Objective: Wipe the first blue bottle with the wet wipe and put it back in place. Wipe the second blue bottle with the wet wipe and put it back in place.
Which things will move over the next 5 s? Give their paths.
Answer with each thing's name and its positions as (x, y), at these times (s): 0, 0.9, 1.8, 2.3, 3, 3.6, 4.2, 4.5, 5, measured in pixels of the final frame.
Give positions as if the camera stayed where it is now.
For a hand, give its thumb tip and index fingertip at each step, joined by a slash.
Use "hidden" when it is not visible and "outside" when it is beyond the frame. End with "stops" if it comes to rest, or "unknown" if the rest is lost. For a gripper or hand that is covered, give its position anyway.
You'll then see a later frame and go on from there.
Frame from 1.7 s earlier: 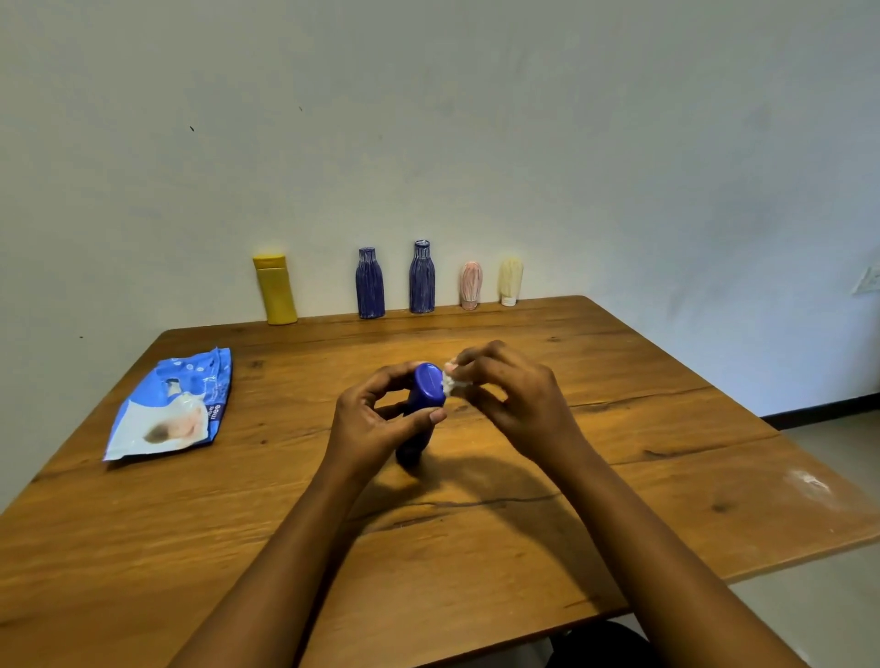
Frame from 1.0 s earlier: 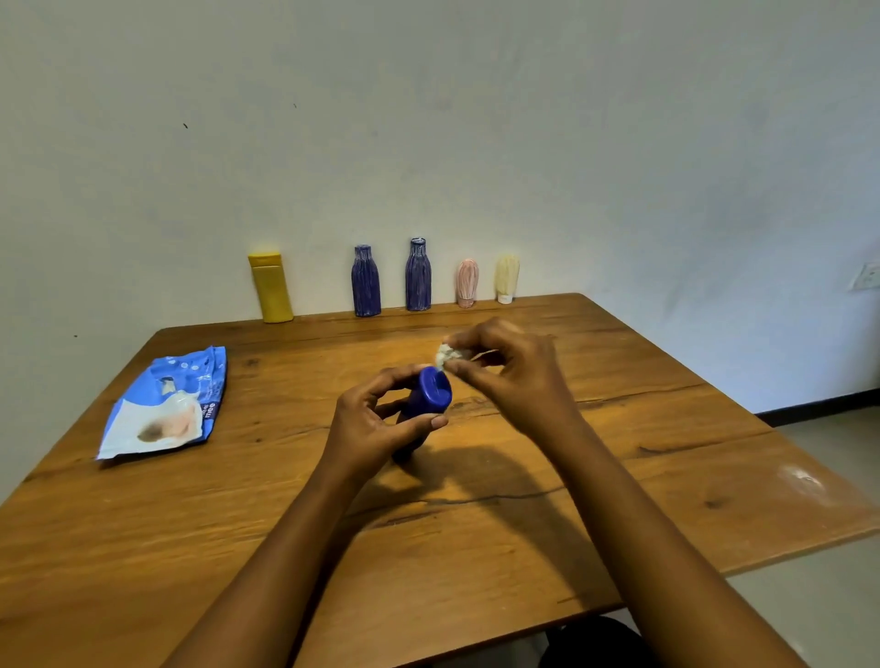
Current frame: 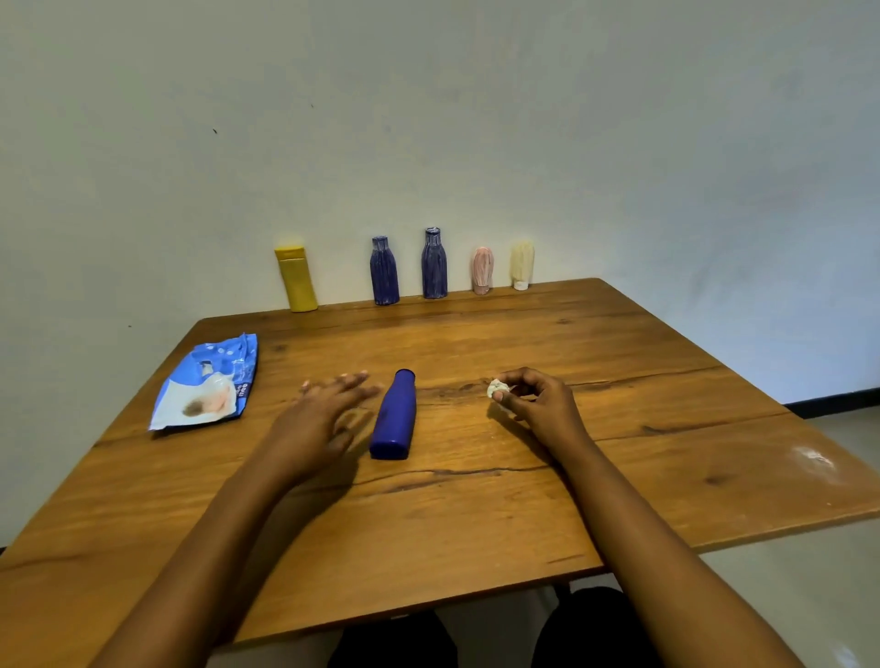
small solid blue bottle: (395, 416) (392, 394) (346, 272) stops
blue bottle with white label: (384, 273) (384, 273) (384, 273) (384, 273) (385, 271) (399, 316) (442, 444) stops
crumpled white wet wipe: (498, 390) (507, 382) (441, 314) (445, 308) (444, 308) (465, 307) (503, 411) (440, 458) (397, 461)
left hand: (359, 424)/(386, 376) (394, 429)/(359, 408) (364, 292)/(336, 288) (362, 298)/(339, 285) (363, 242)/(390, 233) (360, 315)/(365, 294) (400, 476)/(388, 436) (391, 484)/(383, 450) (392, 487)/(385, 463)
right hand: (496, 393)/(496, 381) (504, 385)/(506, 370) (440, 314)/(439, 304) (444, 310)/(444, 299) (442, 308)/(442, 298) (462, 309)/(465, 299) (508, 412)/(500, 402) (437, 473)/(437, 456) (401, 471)/(394, 449)

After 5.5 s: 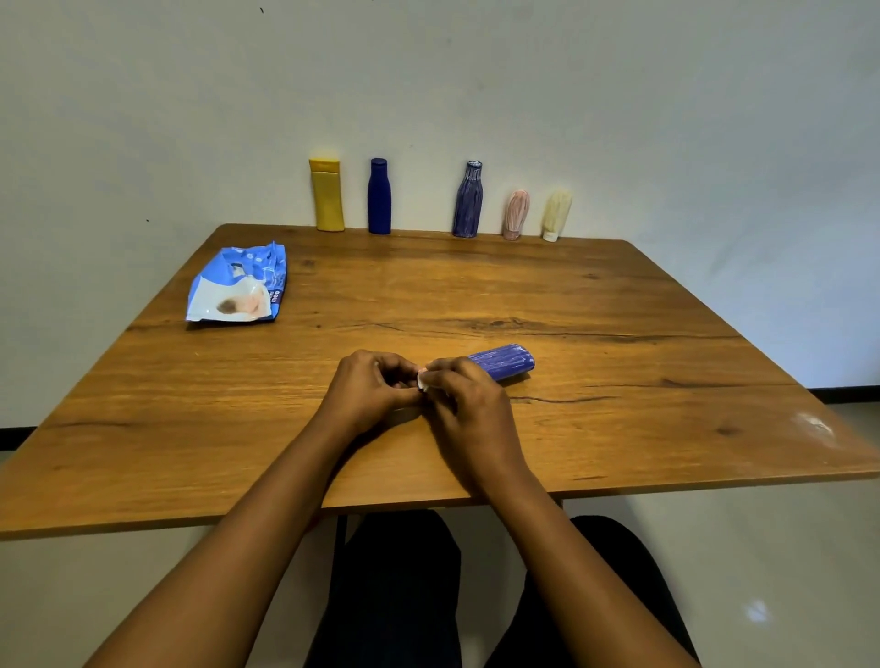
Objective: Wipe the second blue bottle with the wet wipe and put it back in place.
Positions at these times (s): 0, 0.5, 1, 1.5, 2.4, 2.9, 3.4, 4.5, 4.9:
crumpled white wet wipe: (422, 379) (452, 367) (464, 371) (450, 375) (469, 373) (502, 365) (529, 359) (521, 358) (503, 365)
right hand: (430, 388)/(422, 368) (457, 376)/(449, 357) (469, 383)/(462, 362) (456, 383)/(444, 363) (477, 381)/(467, 362) (509, 368)/(500, 355) (537, 364)/(528, 353) (529, 364)/(521, 350) (507, 378)/(496, 362)

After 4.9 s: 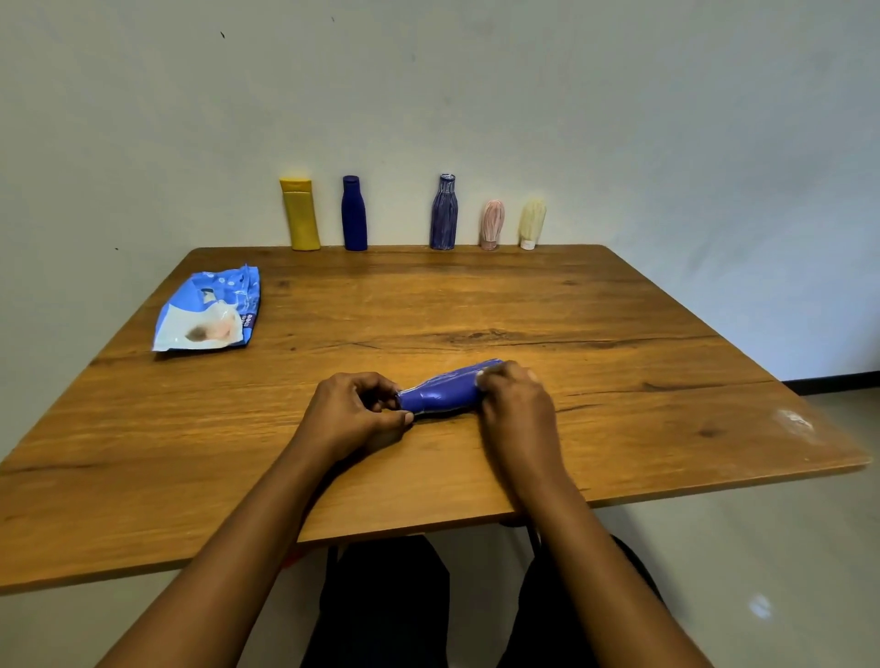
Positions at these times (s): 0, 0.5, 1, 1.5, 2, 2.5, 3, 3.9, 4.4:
blue bottle with white label: (454, 390) (457, 388) (460, 383) (468, 382) (469, 382) (472, 386) (472, 386) (474, 390) (465, 391)
crumpled white wet wipe: (480, 379) (507, 370) hidden hidden hidden (406, 394) hidden hidden hidden
right hand: (485, 392)/(474, 377) (509, 378)/(508, 361) (447, 395)/(440, 363) (414, 409)/(404, 383) (429, 417)/(417, 391) (410, 418)/(398, 396) (437, 413)/(425, 391) (450, 406)/(438, 384) (476, 401)/(464, 380)

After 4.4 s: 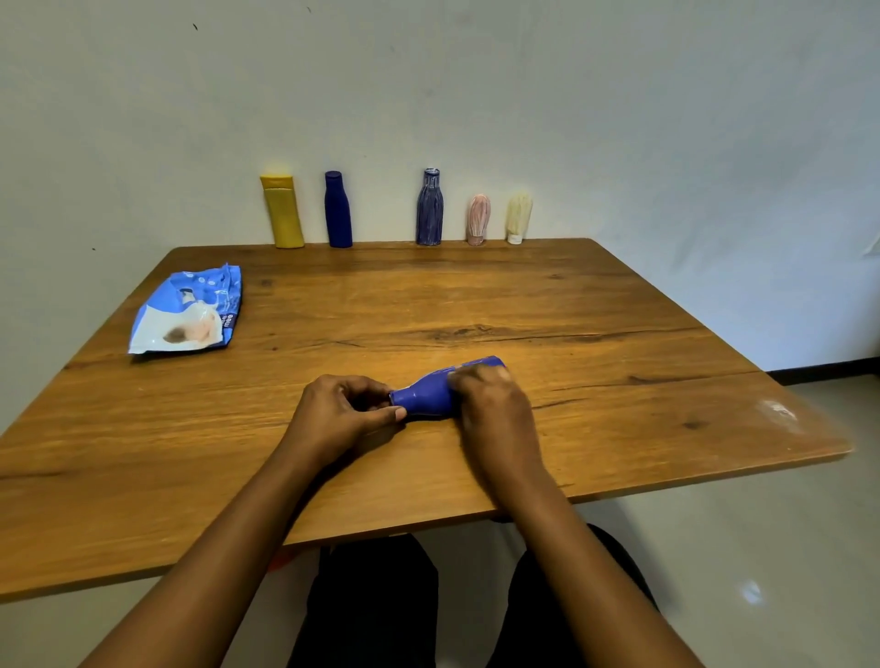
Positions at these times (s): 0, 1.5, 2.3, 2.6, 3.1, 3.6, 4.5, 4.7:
crumpled white wet wipe: hidden hidden hidden (405, 381) (407, 376) (445, 362) (542, 378) (541, 376)
left hand: (400, 412)/(396, 392) (403, 408)/(397, 375) (401, 406)/(397, 381) (399, 402)/(397, 378) (399, 404)/(396, 380) (403, 402)/(396, 378) (381, 443)/(373, 381) (390, 445)/(380, 398)
right hand: (460, 398)/(447, 377) (443, 395)/(432, 366) (426, 406)/(416, 375) (415, 404)/(405, 375) (412, 409)/(400, 377) (452, 385)/(442, 362) (547, 372)/(547, 356) (545, 374)/(545, 357)

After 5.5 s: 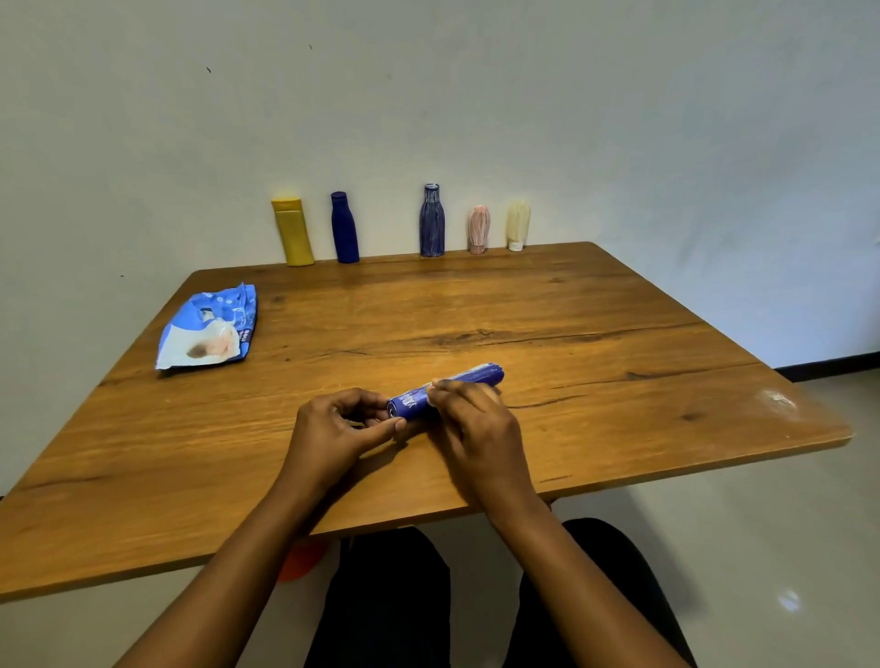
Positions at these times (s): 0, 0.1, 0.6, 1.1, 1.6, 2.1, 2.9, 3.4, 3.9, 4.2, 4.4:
crumpled white wet wipe: (435, 394) (408, 404) (450, 387) (488, 371) (486, 368) hidden hidden (494, 380) (530, 384) (482, 395) (433, 410)
right hand: (435, 419)/(429, 387) (409, 431)/(403, 401) (427, 425)/(419, 392) (494, 377)/(486, 356) (494, 377)/(486, 356) (492, 378)/(482, 358) (478, 386)/(470, 367) (495, 386)/(488, 368) (535, 377)/(533, 361) (485, 400)/(478, 385) (435, 412)/(429, 396)

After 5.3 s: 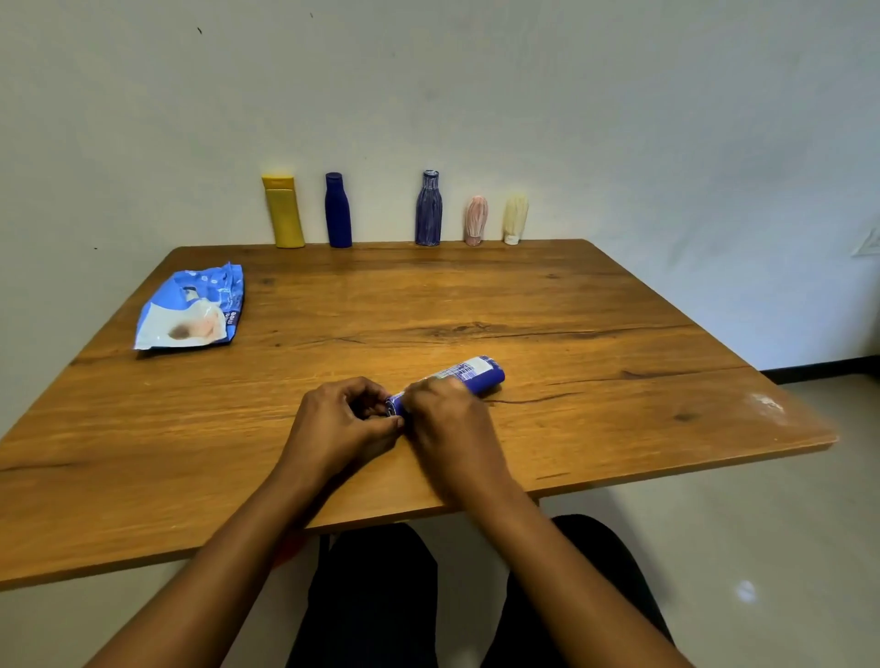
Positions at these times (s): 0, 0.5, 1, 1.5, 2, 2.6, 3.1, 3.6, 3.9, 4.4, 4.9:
left hand: (400, 424)/(393, 403) (397, 423)/(395, 402) (397, 423)/(395, 402) (405, 423)/(395, 398) (400, 423)/(395, 397) (405, 420)/(395, 395) (406, 421)/(395, 393) (405, 421)/(395, 394) (403, 421)/(395, 395) (404, 415)/(396, 390) (410, 410)/(390, 382)
right hand: (411, 411)/(401, 400) (397, 421)/(388, 409) (406, 421)/(398, 409) (431, 399)/(421, 388) (408, 417)/(397, 401) (497, 365)/(488, 368) (490, 369)/(484, 371) (500, 361)/(492, 366) (423, 404)/(412, 386) (529, 386)/(521, 374) (529, 393)/(519, 378)

